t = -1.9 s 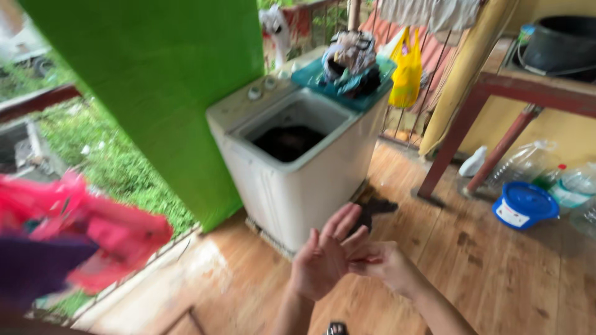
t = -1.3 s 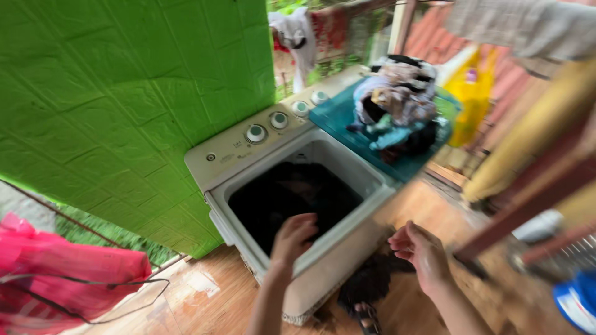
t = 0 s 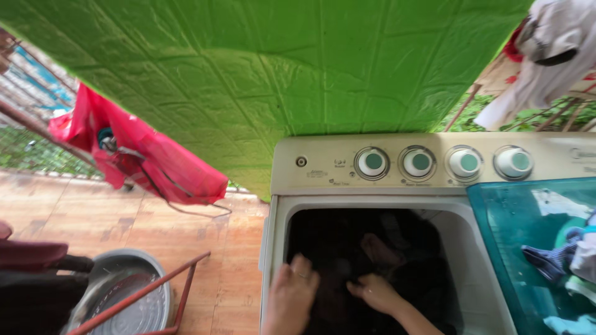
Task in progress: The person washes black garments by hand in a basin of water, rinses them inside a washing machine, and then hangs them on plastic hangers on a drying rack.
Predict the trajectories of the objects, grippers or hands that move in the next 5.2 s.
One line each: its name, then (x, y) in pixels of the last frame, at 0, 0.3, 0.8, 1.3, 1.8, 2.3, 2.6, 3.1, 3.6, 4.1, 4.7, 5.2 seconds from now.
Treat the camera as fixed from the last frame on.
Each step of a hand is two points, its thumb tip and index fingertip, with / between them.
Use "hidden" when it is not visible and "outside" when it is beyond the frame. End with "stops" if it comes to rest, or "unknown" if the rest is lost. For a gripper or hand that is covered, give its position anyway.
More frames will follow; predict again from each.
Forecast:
dark ribbed top: (340, 284) (354, 263) (366, 264) (355, 272) (382, 245) (370, 270) (368, 269) (373, 268) (364, 268) (358, 274) (342, 271) (337, 275)
left hand: (301, 291)/(309, 271) (365, 297)/(331, 246) (349, 254)/(351, 224) (343, 292)/(340, 263) (338, 258)/(339, 244) (358, 259)/(368, 240) (333, 241)/(342, 222) (334, 231)/(338, 216) (295, 243)/(339, 225) (349, 239)/(379, 254) (392, 259)/(375, 264) (317, 219)/(325, 246)
right hand: (347, 288)/(361, 296) (366, 241)/(361, 259) (400, 249)/(415, 247) (371, 283)/(375, 278) (443, 224)/(426, 229) (398, 249)/(378, 249) (393, 252)/(369, 248) (414, 249)/(378, 252) (410, 262)/(377, 266) (362, 282)/(374, 294) (318, 306)/(322, 300) (349, 283)/(353, 280)

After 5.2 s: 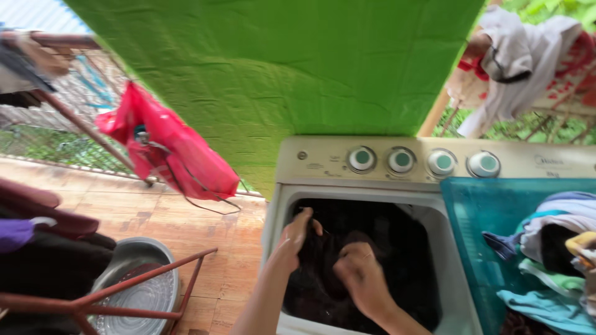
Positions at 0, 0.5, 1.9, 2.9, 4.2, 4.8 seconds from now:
dark ribbed top: (326, 261) outside hidden hidden hidden hidden
left hand: (312, 211)/(318, 237) outside unknown
right hand: (334, 264)/(339, 263) (242, 252)/(243, 248) outside unknown

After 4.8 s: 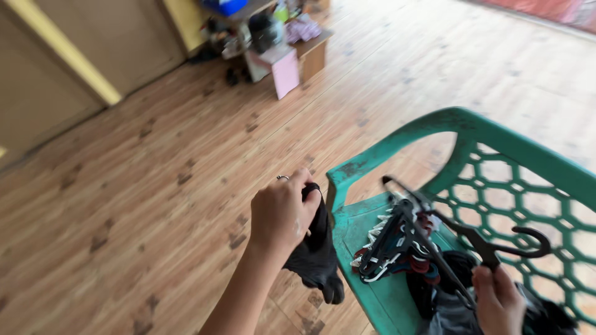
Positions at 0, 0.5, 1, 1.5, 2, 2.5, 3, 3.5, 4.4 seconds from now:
dark ribbed top: (315, 251) (318, 244) outside outside hidden hidden hidden hidden hidden
black plastic hanger: (470, 249) (421, 274) outside hidden hidden hidden hidden hidden hidden
left hand: (316, 187)/(312, 183) (382, 187)/(373, 177) outside unknown
right hand: (483, 268)/(477, 272) (428, 301)/(435, 301) outside outside unknown

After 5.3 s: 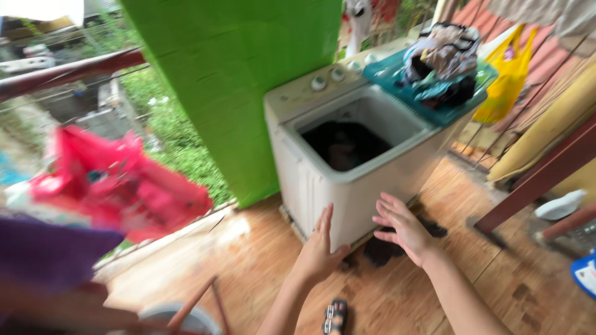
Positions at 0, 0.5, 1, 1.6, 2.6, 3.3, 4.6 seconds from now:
black garment: hidden hidden (373, 158) (359, 138) (370, 164) (380, 134) (348, 133)
left hand: (347, 249)/(327, 204) (315, 138)/(303, 119) (319, 150)/(303, 133) (315, 147)/(300, 135) (314, 150)/(301, 138) (354, 159)/(344, 143) (348, 135)/(338, 139)
right hand: (384, 206)/(384, 196) (390, 141)/(389, 141) (377, 163)/(366, 152) (354, 137)/(360, 138) (383, 180)/(370, 166) (394, 107)/(380, 110) (359, 143)/(355, 135)

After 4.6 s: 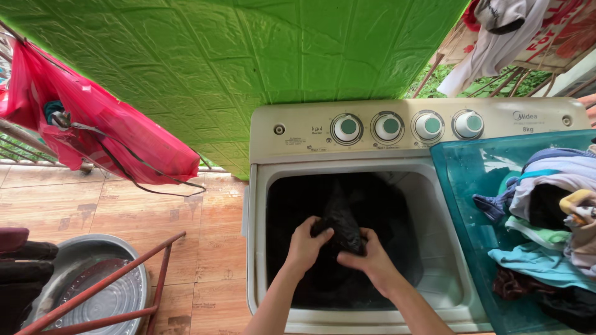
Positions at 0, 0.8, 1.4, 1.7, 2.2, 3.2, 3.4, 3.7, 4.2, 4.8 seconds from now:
black garment: (341, 228) (351, 234) (339, 242) (335, 246) (338, 235) (366, 224) (347, 249) (344, 252) (351, 243) (357, 216)
left hand: (334, 234)/(324, 224) (321, 215)/(310, 201) (326, 261)/(317, 239) (299, 253)/(310, 235) (293, 245)/(301, 227) (325, 249)/(319, 218) (322, 278)/(321, 232) (324, 259)/(324, 240) (315, 251)/(308, 200) (347, 294)/(306, 207)
right hand: (342, 254)/(353, 234) (394, 221)/(397, 207) (358, 259)/(365, 220) (359, 253)/(364, 228) (382, 245)/(378, 216) (395, 245)/(413, 187) (361, 273)/(373, 222) (362, 263)/(369, 230) (382, 265)/(388, 211) (364, 177)/(369, 156)

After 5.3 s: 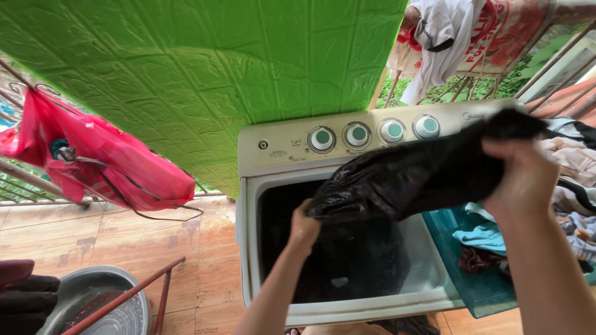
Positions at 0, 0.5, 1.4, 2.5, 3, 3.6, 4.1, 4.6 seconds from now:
black garment: (414, 177) (358, 231) (321, 239) (320, 236) (314, 228) (317, 255) (307, 251) (306, 252)
left hand: (325, 209)/(325, 201) (364, 263)/(357, 195) (270, 220)/(297, 213) (327, 190)/(334, 211) (325, 189)/(331, 203) (358, 231)/(338, 235) (342, 248)/(340, 249) (316, 207)/(307, 217)
right hand: (495, 142)/(495, 133) (367, 213)/(342, 222) (351, 224)/(341, 225) (335, 278)/(336, 271) (328, 280)/(331, 273) (310, 303)/(317, 298) (293, 290)/(299, 285) (302, 288)/(297, 291)

